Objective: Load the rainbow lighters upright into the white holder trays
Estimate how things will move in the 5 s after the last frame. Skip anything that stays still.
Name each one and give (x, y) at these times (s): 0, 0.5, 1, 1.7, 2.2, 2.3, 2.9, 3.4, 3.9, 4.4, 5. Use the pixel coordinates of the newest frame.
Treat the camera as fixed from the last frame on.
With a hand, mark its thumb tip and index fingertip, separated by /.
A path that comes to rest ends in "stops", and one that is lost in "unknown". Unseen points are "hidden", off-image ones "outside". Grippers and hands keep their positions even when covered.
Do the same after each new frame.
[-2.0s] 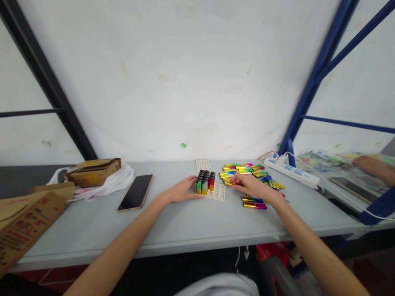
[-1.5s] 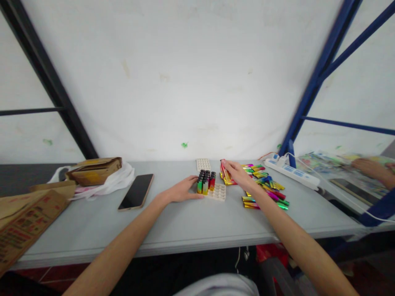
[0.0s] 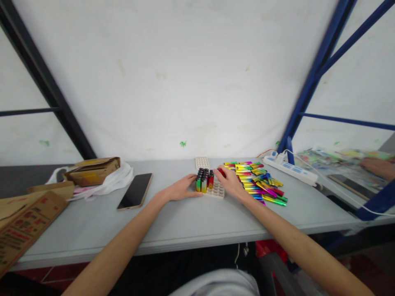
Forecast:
red and gold lighter: (222, 173) (210, 185) stops
magenta and gold lighter: (269, 193) (269, 193) (269, 193) (269, 193) (259, 188) (257, 186) (246, 180) (224, 160) (223, 171) stops
right hand: (214, 170)/(218, 178) (210, 177)/(209, 177) (209, 179)/(211, 177) (211, 179)/(208, 175) (254, 189)/(253, 188) (260, 200)/(258, 198) (251, 179)/(247, 176) (223, 153)/(222, 158) (215, 169)/(222, 177) (212, 170)/(220, 179) (216, 169)/(215, 173)

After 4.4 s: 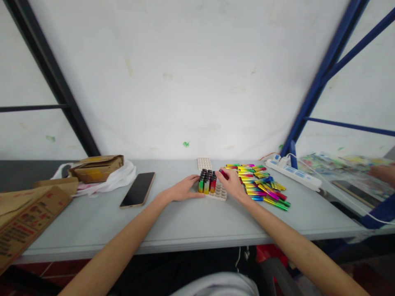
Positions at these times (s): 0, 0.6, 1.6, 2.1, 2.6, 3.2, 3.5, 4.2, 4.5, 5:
magenta and gold lighter: (225, 174) (226, 173) (213, 188) stops
orange and gold lighter: hidden hidden hidden hidden hidden (234, 170) (233, 162) (224, 171) stops
right hand: (215, 171)/(223, 180) (219, 170)/(218, 174) (209, 186)/(211, 184) (227, 165)/(226, 168) (235, 173)/(232, 172) (229, 171)/(229, 170) (230, 160)/(228, 161) (218, 166)/(223, 176) (220, 170)/(226, 181) (219, 170)/(221, 178)

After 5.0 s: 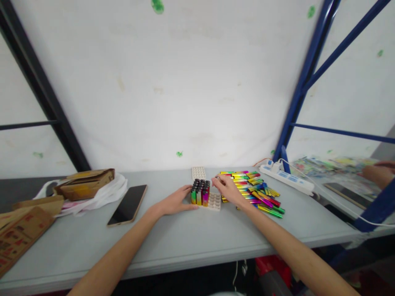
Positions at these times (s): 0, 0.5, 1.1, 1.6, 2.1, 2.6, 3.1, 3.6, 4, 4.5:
orange and gold lighter: (219, 180) (213, 185) (212, 189) (213, 189) (213, 189) (213, 189) (213, 189) (213, 189) hidden hidden
red and gold lighter: hidden hidden hidden (229, 194) (222, 177) (218, 181) (221, 182) (219, 180) (213, 190) (213, 191)
right hand: (212, 180)/(215, 188) (213, 178)/(217, 188) (211, 188)/(216, 191) (229, 197)/(229, 196) (220, 176)/(220, 176) (217, 172)/(215, 179) (217, 174)/(223, 187) (219, 172)/(212, 179) (213, 183)/(214, 183) (211, 187)/(217, 186)

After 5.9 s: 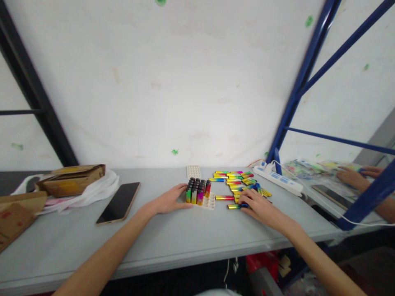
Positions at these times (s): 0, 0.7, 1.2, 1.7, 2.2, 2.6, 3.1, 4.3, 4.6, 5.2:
blue and gold lighter: (238, 206) (219, 171) (215, 178) (217, 181) (216, 184) (208, 193) (208, 192) (204, 190) stops
green and gold lighter: hidden hidden (260, 209) (260, 209) (260, 209) (260, 209) (260, 209) (262, 209) (262, 209) (250, 190)
right hand: (242, 207)/(238, 206) (221, 160)/(220, 165) (215, 168)/(215, 182) (213, 173)/(217, 185) (213, 175)/(211, 178) (203, 187)/(212, 186) (205, 191)/(213, 188) (252, 204)/(252, 202) (265, 214)/(265, 212) (253, 185)/(250, 188)

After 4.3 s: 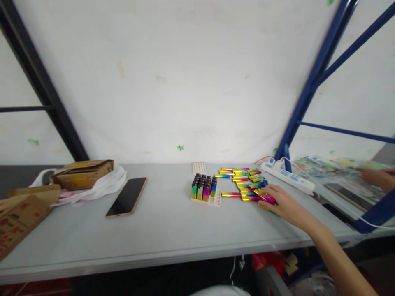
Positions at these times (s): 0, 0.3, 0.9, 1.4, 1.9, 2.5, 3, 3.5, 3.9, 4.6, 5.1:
green and gold lighter: (270, 207) (270, 207) (257, 187) (217, 174) (221, 175) (221, 177) (217, 186) (208, 190) stops
right hand: (259, 202)/(259, 200) (273, 212)/(272, 210) (260, 183)/(257, 185) (214, 166)/(213, 177) (214, 173)/(220, 184) (215, 176)/(220, 187) (213, 175)/(213, 180) (207, 188)/(207, 182) (207, 190)/(205, 187) (233, 171)/(232, 173) (251, 198)/(249, 198)

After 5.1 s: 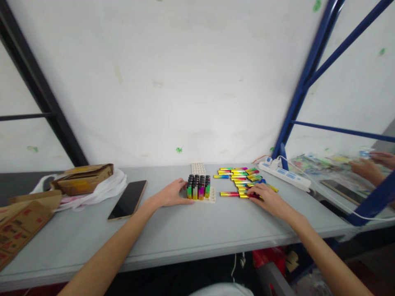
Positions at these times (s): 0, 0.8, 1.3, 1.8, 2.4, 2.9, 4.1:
magenta and gold lighter: (249, 196) (219, 170) (217, 180) (218, 179) (209, 192) stops
right hand: (250, 196)/(248, 197) (217, 163)/(217, 170) (214, 169)/(218, 184) (216, 170)/(218, 184) (206, 187)/(209, 186) (207, 191)/(211, 188) (263, 198)/(262, 198)

